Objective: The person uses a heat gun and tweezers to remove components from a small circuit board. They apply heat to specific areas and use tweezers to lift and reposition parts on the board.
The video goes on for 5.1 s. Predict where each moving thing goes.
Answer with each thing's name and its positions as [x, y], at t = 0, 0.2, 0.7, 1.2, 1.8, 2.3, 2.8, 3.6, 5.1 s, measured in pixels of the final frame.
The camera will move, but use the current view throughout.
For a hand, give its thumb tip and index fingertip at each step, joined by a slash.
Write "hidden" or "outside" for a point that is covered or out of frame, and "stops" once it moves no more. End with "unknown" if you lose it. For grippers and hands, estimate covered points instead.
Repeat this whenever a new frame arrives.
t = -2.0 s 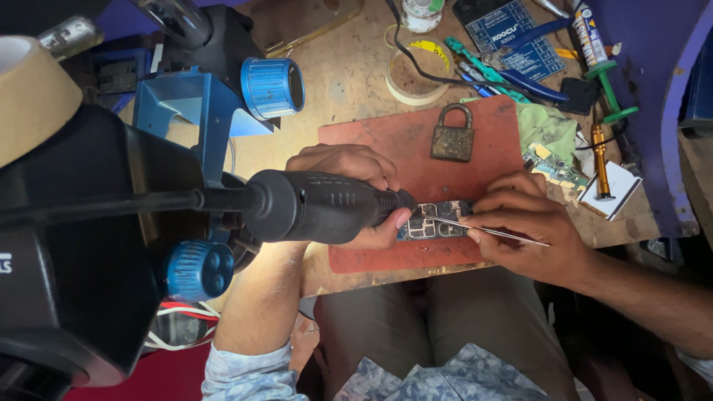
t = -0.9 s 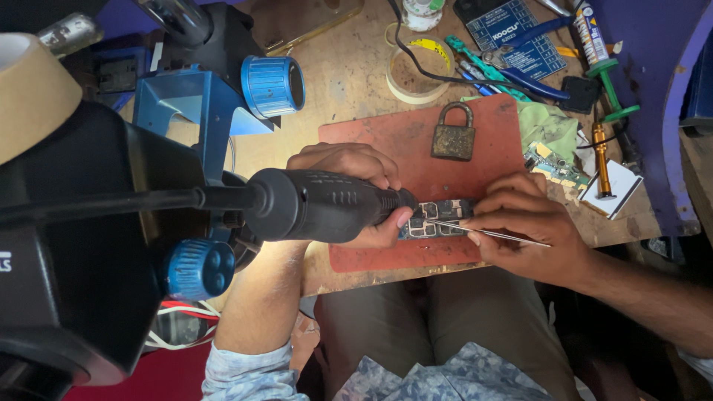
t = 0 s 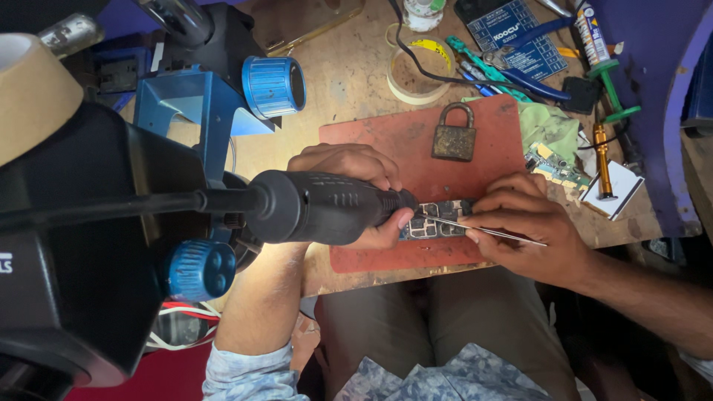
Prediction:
black hot air gun: [323, 207] [321, 204] [322, 206] [322, 208] [322, 208] [322, 209] [321, 209] [319, 208] [304, 211]
left hand: [408, 216]/[383, 182] [407, 215]/[381, 181] [407, 217]/[381, 183] [408, 216]/[381, 184] [409, 215]/[382, 182] [408, 216]/[381, 183] [408, 216]/[381, 183] [407, 215]/[380, 183] [404, 197]/[362, 163]

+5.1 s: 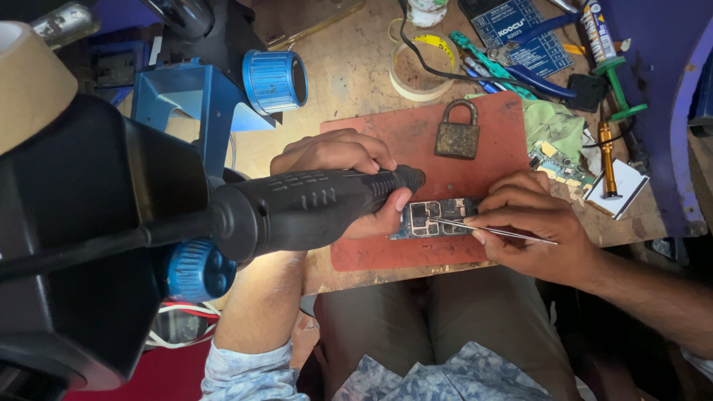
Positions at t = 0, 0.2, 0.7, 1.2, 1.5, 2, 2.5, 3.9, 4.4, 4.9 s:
metal tweezers: [494, 231] [494, 230] [496, 231] [493, 229] [493, 229] [495, 227] [493, 228] [491, 230] [539, 192] [523, 199]
right hand: [477, 236]/[473, 220] [477, 235]/[473, 220] [478, 236]/[472, 219] [477, 236]/[470, 219] [478, 235]/[471, 217] [479, 233]/[474, 216] [477, 233]/[471, 216] [476, 232]/[470, 217] [518, 198]/[515, 179] [506, 205]/[501, 188]

